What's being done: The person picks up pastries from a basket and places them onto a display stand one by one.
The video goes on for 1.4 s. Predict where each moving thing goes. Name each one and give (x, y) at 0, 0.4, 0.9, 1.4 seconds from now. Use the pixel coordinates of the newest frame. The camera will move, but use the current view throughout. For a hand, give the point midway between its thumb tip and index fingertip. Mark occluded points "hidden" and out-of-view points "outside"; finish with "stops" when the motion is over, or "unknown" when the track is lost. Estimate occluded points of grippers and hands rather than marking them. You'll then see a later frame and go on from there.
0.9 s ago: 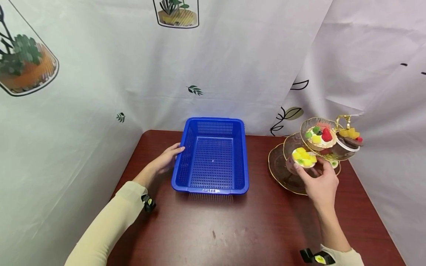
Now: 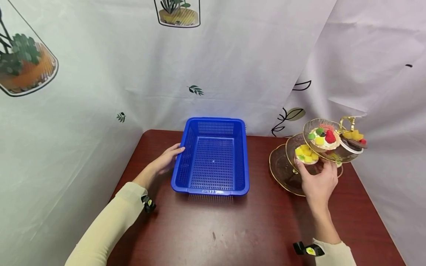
right hand: (308, 159) (309, 159) (310, 161) (315, 166)

